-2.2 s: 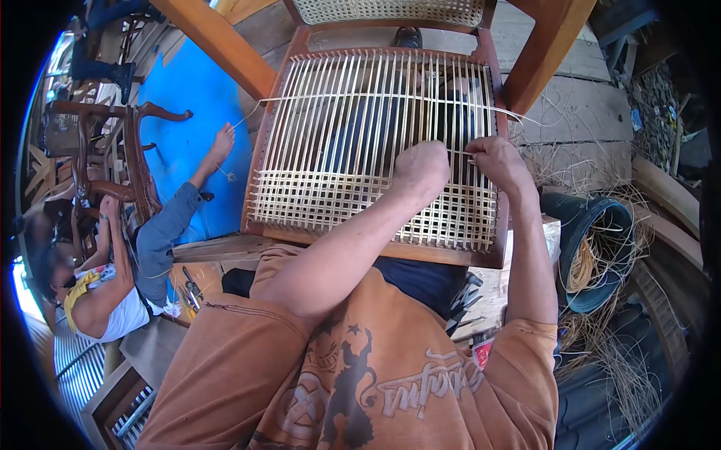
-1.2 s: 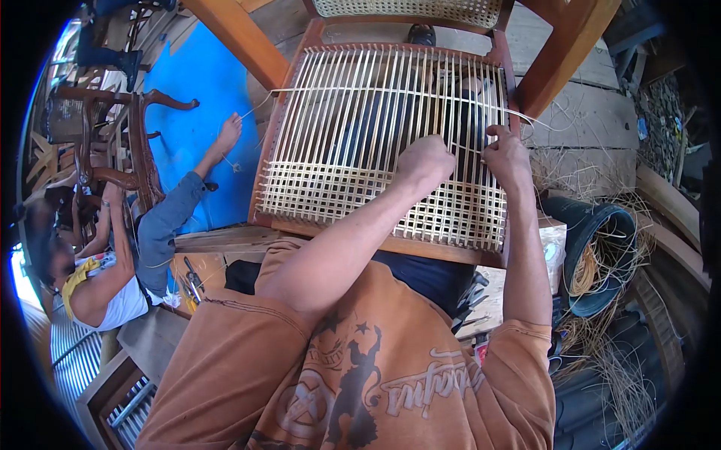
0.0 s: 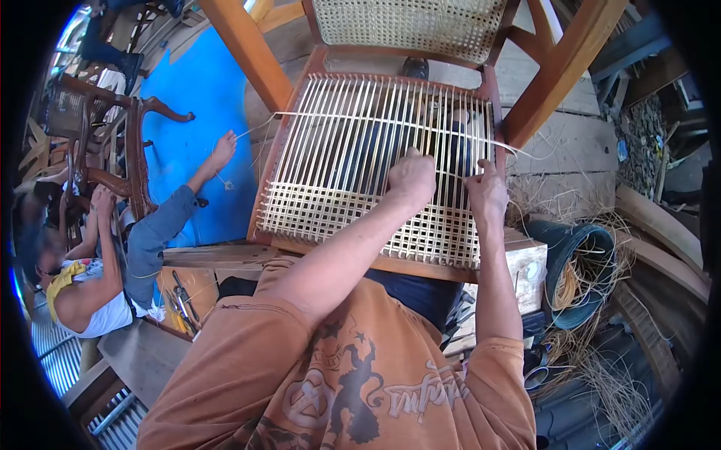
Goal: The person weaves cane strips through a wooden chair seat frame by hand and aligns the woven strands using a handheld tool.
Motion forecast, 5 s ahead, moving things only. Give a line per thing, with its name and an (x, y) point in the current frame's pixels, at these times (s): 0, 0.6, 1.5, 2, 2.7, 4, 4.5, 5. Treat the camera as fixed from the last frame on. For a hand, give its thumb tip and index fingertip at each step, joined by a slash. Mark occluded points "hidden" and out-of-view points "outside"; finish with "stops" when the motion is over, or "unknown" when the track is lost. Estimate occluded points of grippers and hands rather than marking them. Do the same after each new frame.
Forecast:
thin pale cane weaving strip: (449, 174) (451, 176) (441, 169) (443, 172) (434, 172) (432, 171) (422, 168) (419, 167)
left hand: (416, 175)/(426, 173) (430, 176)/(433, 175) (424, 181)/(418, 186) (427, 176)/(421, 181) (413, 179)/(411, 186) (415, 181)/(413, 185) (403, 172)/(401, 177) (393, 175)/(395, 180)
right hand: (472, 178)/(482, 163) (472, 178)/(478, 164) (455, 173)/(457, 174) (465, 175)/(462, 176) (456, 172)/(455, 173) (453, 171)/(450, 173) (440, 167)/(441, 170) (438, 168)/(437, 172)

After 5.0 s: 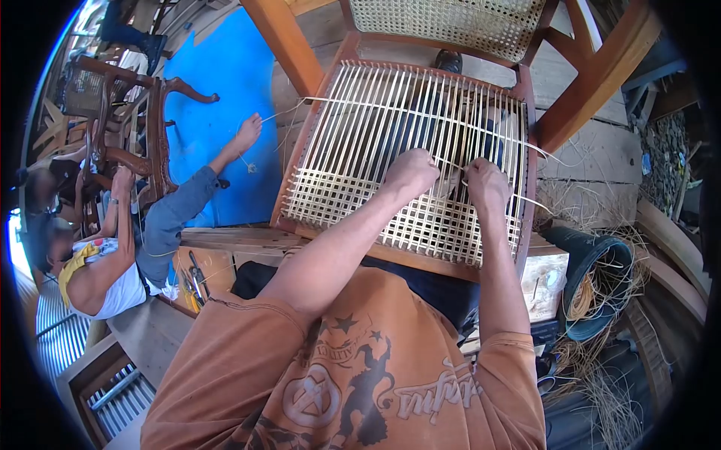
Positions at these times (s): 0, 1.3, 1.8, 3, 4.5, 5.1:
thin pale cane weaving strip: (452, 164) (450, 165) (364, 133) (427, 158) (416, 155) (410, 154)
left hand: (425, 170)/(427, 175) (411, 151)/(410, 155) (324, 131)/(320, 124) (405, 164)/(403, 170) (393, 159)/(391, 163) (381, 160)/(382, 166)
right hand: (471, 167)/(469, 170) (469, 178)/(481, 171) (387, 139)/(396, 142) (445, 161)/(442, 164) (435, 155)/(436, 160) (427, 155)/(430, 157)

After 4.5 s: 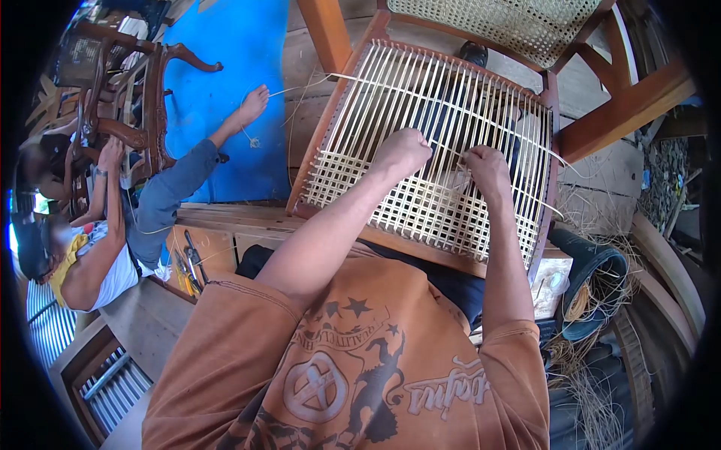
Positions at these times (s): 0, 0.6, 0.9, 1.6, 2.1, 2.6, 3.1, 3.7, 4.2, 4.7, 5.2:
thin pale cane weaving strip: (449, 150) (442, 147) (439, 144) (388, 118) (438, 151) (437, 151) (465, 158) (440, 152) (416, 141) (452, 150) (410, 115)
left hand: (427, 152)/(423, 155) (413, 150)/(414, 157) (412, 133)/(414, 135) (350, 113)/(349, 104) (402, 148)/(402, 145) (406, 143)/(406, 138) (392, 68)/(391, 70) (329, 107)/(324, 107) (258, 92)/(265, 89) (388, 123)/(385, 120) (392, 110)/(391, 105)
right hand: (468, 153)/(466, 156) (460, 151)/(460, 153) (454, 151)/(460, 154) (409, 126)/(416, 131) (444, 84)/(435, 85) (450, 92)/(448, 84) (393, 105)/(391, 98) (555, 215)/(554, 218) (560, 209)/(560, 212) (622, 250)/(631, 240) (417, 124)/(419, 127)

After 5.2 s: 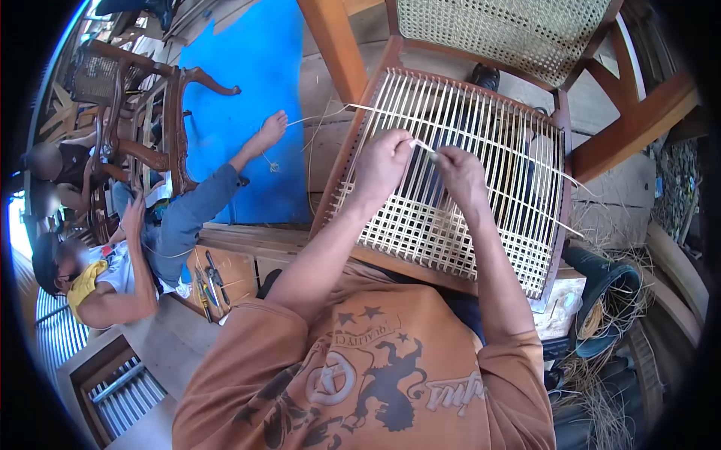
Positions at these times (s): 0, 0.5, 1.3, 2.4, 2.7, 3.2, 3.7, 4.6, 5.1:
thin pale cane weaving strip: (426, 147) (440, 162) (436, 166) (428, 166) (428, 165) (427, 163) (421, 163) (420, 163) (325, 140)
left hand: (409, 144)/(407, 138) (432, 175)/(426, 175) (420, 169)/(420, 160) (413, 168)/(409, 170) (407, 169)/(408, 172) (407, 166)/(403, 173) (399, 166)/(391, 170) (398, 160)/(400, 156) (285, 136)/(292, 131)
right hand: (432, 156)/(435, 158) (453, 168)/(454, 169) (446, 165)/(453, 168) (444, 166)/(448, 171) (442, 167)/(446, 170) (441, 166)/(443, 172) (439, 165)/(443, 162) (434, 167)/(440, 164) (333, 142)/(337, 133)

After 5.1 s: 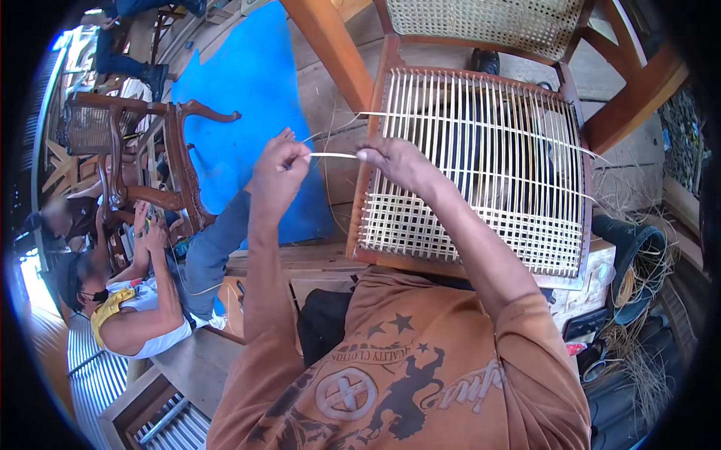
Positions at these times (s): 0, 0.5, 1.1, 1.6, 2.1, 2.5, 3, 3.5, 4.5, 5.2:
thin pale cane weaving strip: (347, 155) (430, 156) (424, 161) (419, 160) (413, 159) (413, 160) (409, 158) (410, 159) (408, 158) (401, 157)
left hand: (304, 158)/(310, 152) (417, 172)/(413, 172) (409, 166)/(406, 169) (399, 163)/(395, 165) (392, 161)/(389, 163) (387, 166)/(387, 169) (384, 164)/(381, 164) (382, 164)/(379, 168) (383, 165)/(384, 172) (382, 156)/(383, 153)
right hand: (357, 157)/(358, 146) (449, 154)/(452, 163) (445, 158)/(450, 164) (432, 157)/(442, 169) (434, 158)/(440, 168) (438, 149)/(443, 164) (429, 157)/(433, 165) (435, 158)/(435, 169) (429, 159)/(430, 165) (415, 157)/(431, 166)

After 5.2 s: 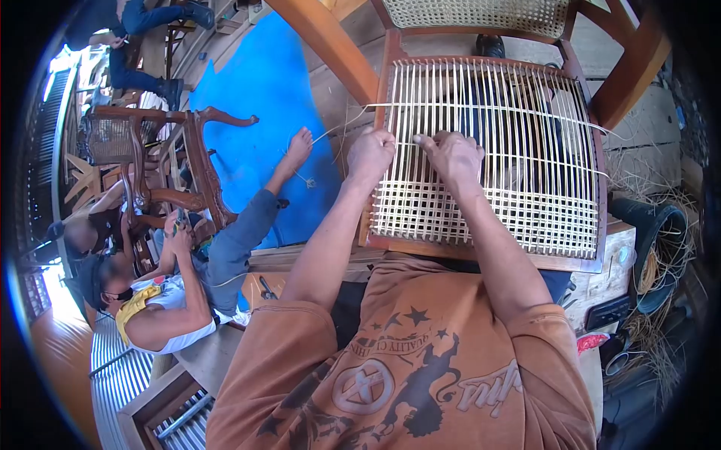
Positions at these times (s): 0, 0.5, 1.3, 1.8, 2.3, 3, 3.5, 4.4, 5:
thin pale cane weaving strip: (407, 144) (414, 145) (394, 149) (394, 134) (395, 148) (393, 144) (394, 147) (391, 147) (390, 138)
left hand: (389, 144)/(390, 142) (387, 149)/(388, 143) (326, 145)/(327, 143) (385, 157)/(381, 152) (393, 162)/(389, 151) (391, 158)/(388, 149) (395, 168)/(392, 154) (397, 164)/(392, 156) (384, 157)/(381, 155)
right hand: (420, 142)/(437, 151) (430, 152)/(439, 145) (430, 150)/(427, 142) (402, 135)/(408, 137) (403, 137)/(409, 138) (400, 137)/(409, 140) (403, 138)/(408, 137) (402, 140)/(410, 138) (397, 134)/(407, 137)

